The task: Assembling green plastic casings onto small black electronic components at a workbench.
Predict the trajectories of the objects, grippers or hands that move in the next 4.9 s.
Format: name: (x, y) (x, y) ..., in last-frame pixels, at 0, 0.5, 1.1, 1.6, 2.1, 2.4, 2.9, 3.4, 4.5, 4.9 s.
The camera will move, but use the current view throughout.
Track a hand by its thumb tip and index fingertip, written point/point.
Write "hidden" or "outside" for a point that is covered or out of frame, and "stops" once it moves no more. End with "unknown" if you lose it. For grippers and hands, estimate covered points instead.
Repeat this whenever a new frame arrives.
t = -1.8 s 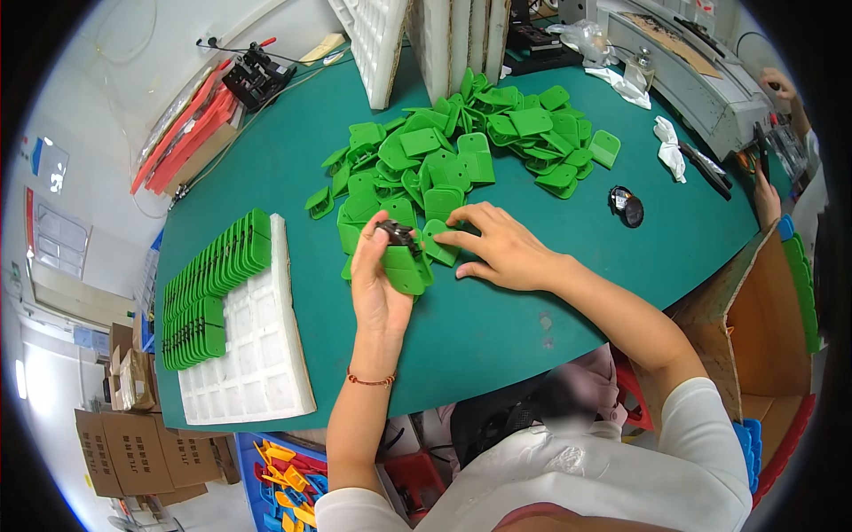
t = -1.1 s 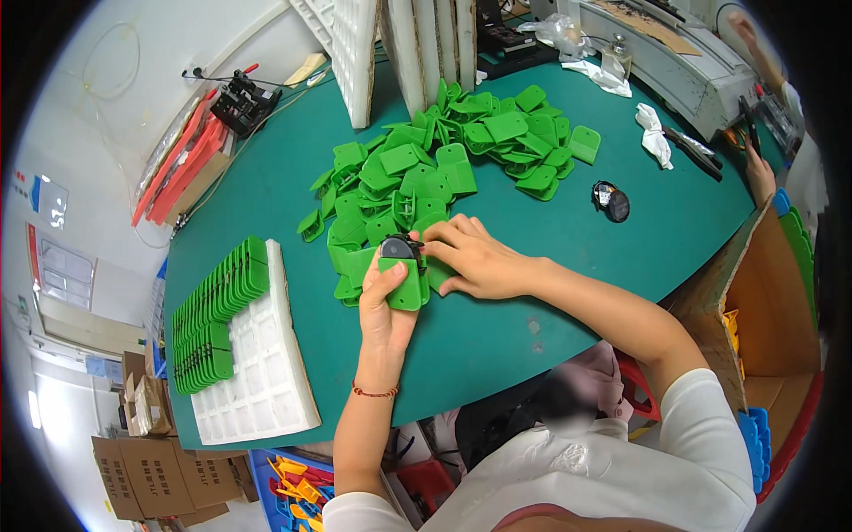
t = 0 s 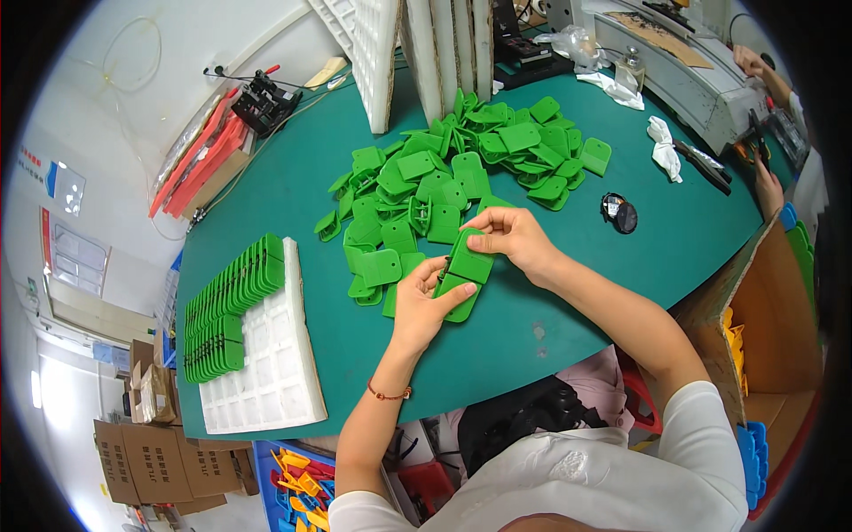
black round watch case: (447, 273) (391, 258) hidden hidden hidden hidden hidden hidden hidden hidden
green plastic clip: (458, 301) (402, 293) (240, 353) hidden hidden hidden hidden hidden hidden hidden
green plastic clip: (471, 257) (406, 242) (235, 326) hidden hidden hidden hidden hidden hidden hidden
black round watch case: (618, 213) (618, 213) (618, 213) (618, 213) (618, 213) (609, 214) (447, 250) (446, 254) (447, 252) (455, 227)
left hand: (472, 287)/(459, 260) (407, 263)/(388, 248) (236, 336)/(224, 343) (288, 269)/(268, 248) (599, 217)/(620, 183) (584, 221)/(595, 192) (454, 266)/(447, 231) (449, 278)/(440, 234) (413, 252)/(439, 231) (396, 212)/(438, 190)
right hand: (468, 240)/(465, 233) (487, 207)/(463, 208) (471, 217)/(459, 215) (456, 239)/(449, 231) (449, 253)/(441, 248) (449, 253)/(442, 248) (473, 203)/(466, 232) (467, 246)/(469, 243) (469, 258)/(468, 247) (512, 187)/(496, 205)

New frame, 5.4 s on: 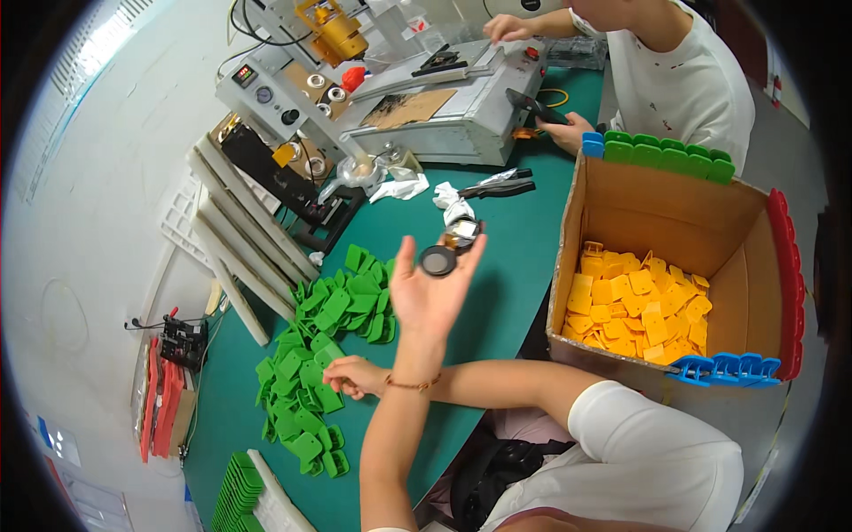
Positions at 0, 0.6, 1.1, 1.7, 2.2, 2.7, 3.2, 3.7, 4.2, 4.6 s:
black round watch case: (450, 247) (507, 223) (508, 220) (508, 226) (499, 226) (499, 226) hidden hidden hidden hidden
black round watch case: hidden hidden hidden hidden (444, 251) (442, 250) (354, 378) (333, 429) (336, 427) (343, 429)
left hand: (408, 237)/(456, 222) (486, 214)/(500, 217) (477, 212)/(495, 218) (469, 234)/(481, 240) (444, 303)/(428, 284) (458, 263)/(419, 244) (372, 386)/(336, 356) (355, 430)/(315, 410) (362, 438)/(299, 407) (304, 440)/(274, 432)
right hand: (324, 373)/(329, 381) (323, 392)/(329, 395) (324, 398)/(328, 399) (326, 396)/(329, 397) (327, 401)/(328, 402) (336, 403)/(337, 403) (340, 366)/(342, 379) (339, 408)/(350, 405) (339, 397)/(342, 411) (339, 393)/(344, 421)

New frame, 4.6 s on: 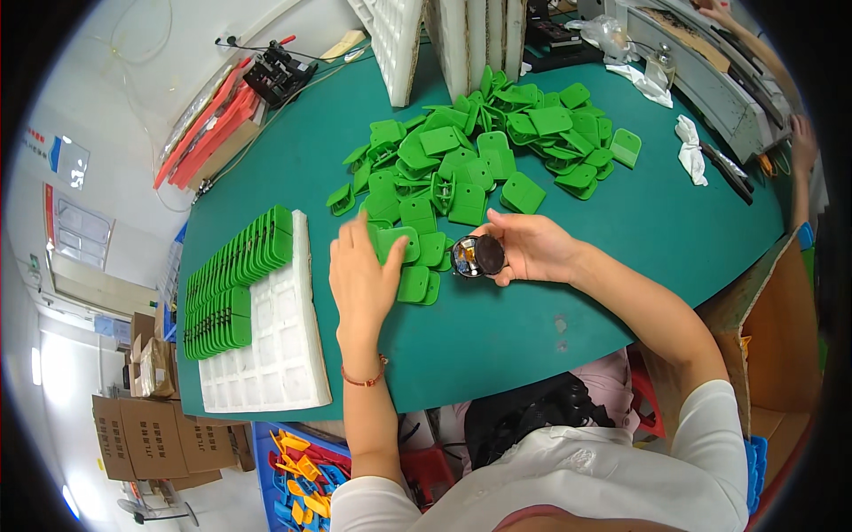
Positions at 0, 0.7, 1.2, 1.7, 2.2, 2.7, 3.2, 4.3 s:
black round watch case: (477, 255) (485, 238) (491, 227) (473, 239) (478, 243) stops
left hand: (399, 236)/(367, 205) (403, 234)/(399, 206) (427, 233)/(398, 195) (441, 232)/(464, 215) (445, 237)/(469, 218) (451, 238)/(474, 221) stops
right hand: (493, 210)/(473, 246) (504, 196)/(480, 228) (507, 192)/(484, 219) (494, 232)/(487, 224) (497, 236)/(505, 230) (494, 239)/(501, 234) stops

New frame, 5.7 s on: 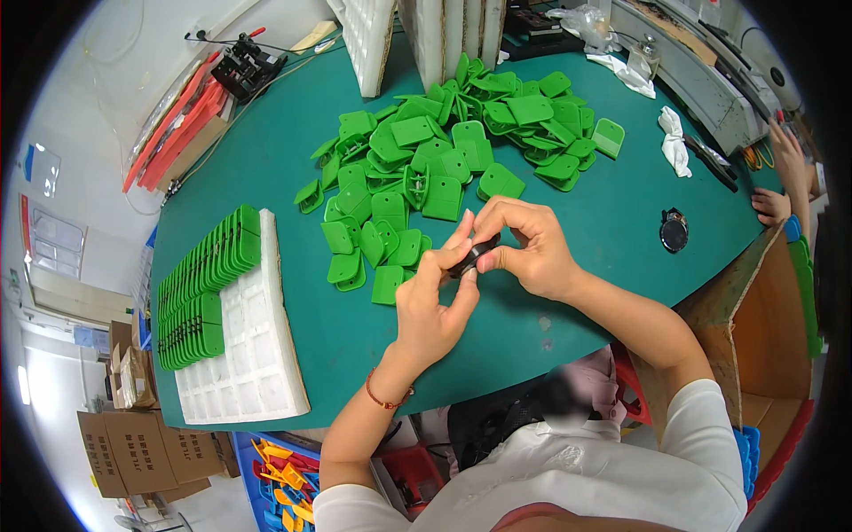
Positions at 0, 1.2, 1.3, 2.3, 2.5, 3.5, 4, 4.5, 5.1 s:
black round watch case: (473, 255) (457, 246) (457, 246) (461, 257) (461, 258) (460, 254) (461, 253) (463, 253) (442, 240)
left hand: (472, 270)/(464, 245) (450, 253)/(436, 229) (450, 252)/(436, 228) (451, 259)/(444, 251) unknown
right hand: (478, 263)/(484, 243) (467, 244)/(461, 229) (467, 243)/(462, 229) (471, 248)/(469, 242) (471, 247)/(469, 242) (472, 252)/(466, 235) (473, 251)/(466, 237) (474, 247)/(470, 238) (479, 214)/(483, 179)

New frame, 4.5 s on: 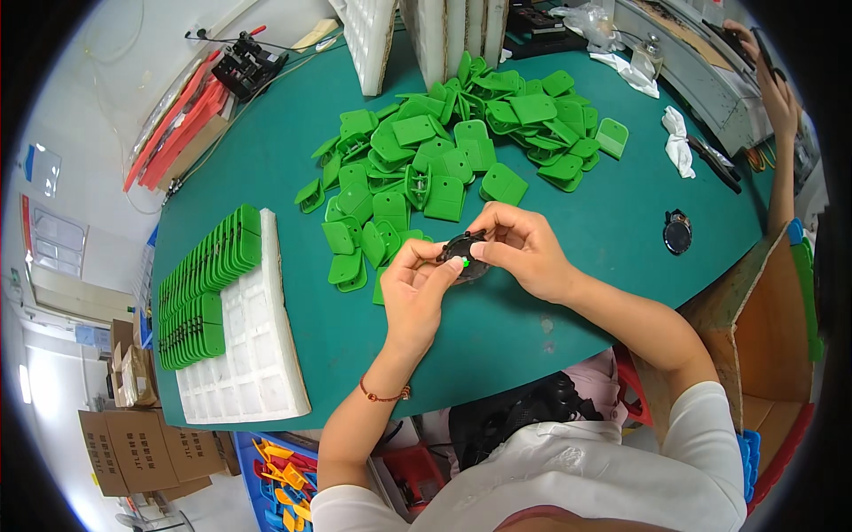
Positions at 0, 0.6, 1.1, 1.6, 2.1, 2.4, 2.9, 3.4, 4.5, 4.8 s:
black round watch case: (465, 255) (444, 241) (425, 233) (439, 237) (448, 245) (428, 236) (459, 247) (469, 255) (460, 257) hidden
green plastic clip: (503, 185) (503, 185) (497, 207) (497, 185) (468, 223) (468, 233) (453, 290) (464, 294) (475, 290) (451, 293)
green plastic clip: hidden hidden hidden hidden hidden hidden (520, 160) (490, 205) (478, 234) (473, 216)
left hand: (455, 262)/(446, 255) (427, 244)/(425, 237) (418, 240)/(414, 226) (434, 244)/(426, 233) (449, 250)/(439, 238) (431, 248)/(423, 231) (455, 256)/(458, 238) (481, 273)/(467, 246) (479, 265)/(464, 242) (461, 254)/(444, 232)
right hand: (476, 250)/(472, 240) (481, 215)/(485, 180) (501, 208)/(505, 186) (512, 183)/(524, 164) (489, 215)/(510, 201) (501, 190)/(502, 167) (532, 155)/(528, 144) (492, 177)/(486, 209) (480, 205)/(480, 232) (502, 193)/(468, 198)

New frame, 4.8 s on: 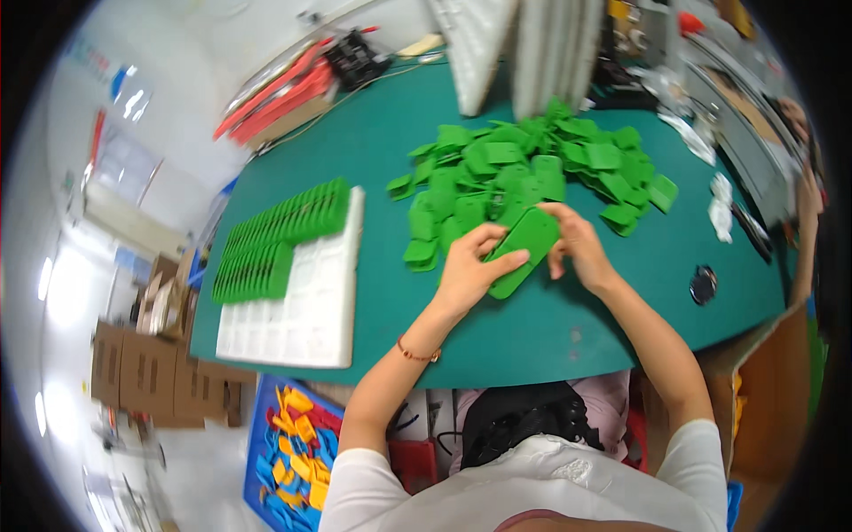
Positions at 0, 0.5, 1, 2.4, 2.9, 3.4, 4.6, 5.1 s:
green plastic clip: (510, 273) (287, 279) (288, 279) hidden hidden hidden hidden hidden
green plastic clip: (535, 230) (288, 248) (290, 250) hidden hidden hidden hidden hidden
black round watch case: (703, 285) (703, 285) (703, 285) (703, 285) (645, 269) (583, 254) (534, 251) (529, 232)
left hand: (519, 257)/(510, 238) (290, 263)/(272, 260) (284, 263)/(270, 262) (551, 286)/(565, 237) (705, 290)/(709, 254) (576, 225)/(581, 216) (470, 228)/(461, 269) (510, 262)/(519, 226)
right hand: (561, 215)/(534, 217) (555, 220)/(547, 238) (747, 484)/(691, 496) (460, 470)/(451, 451) unknown

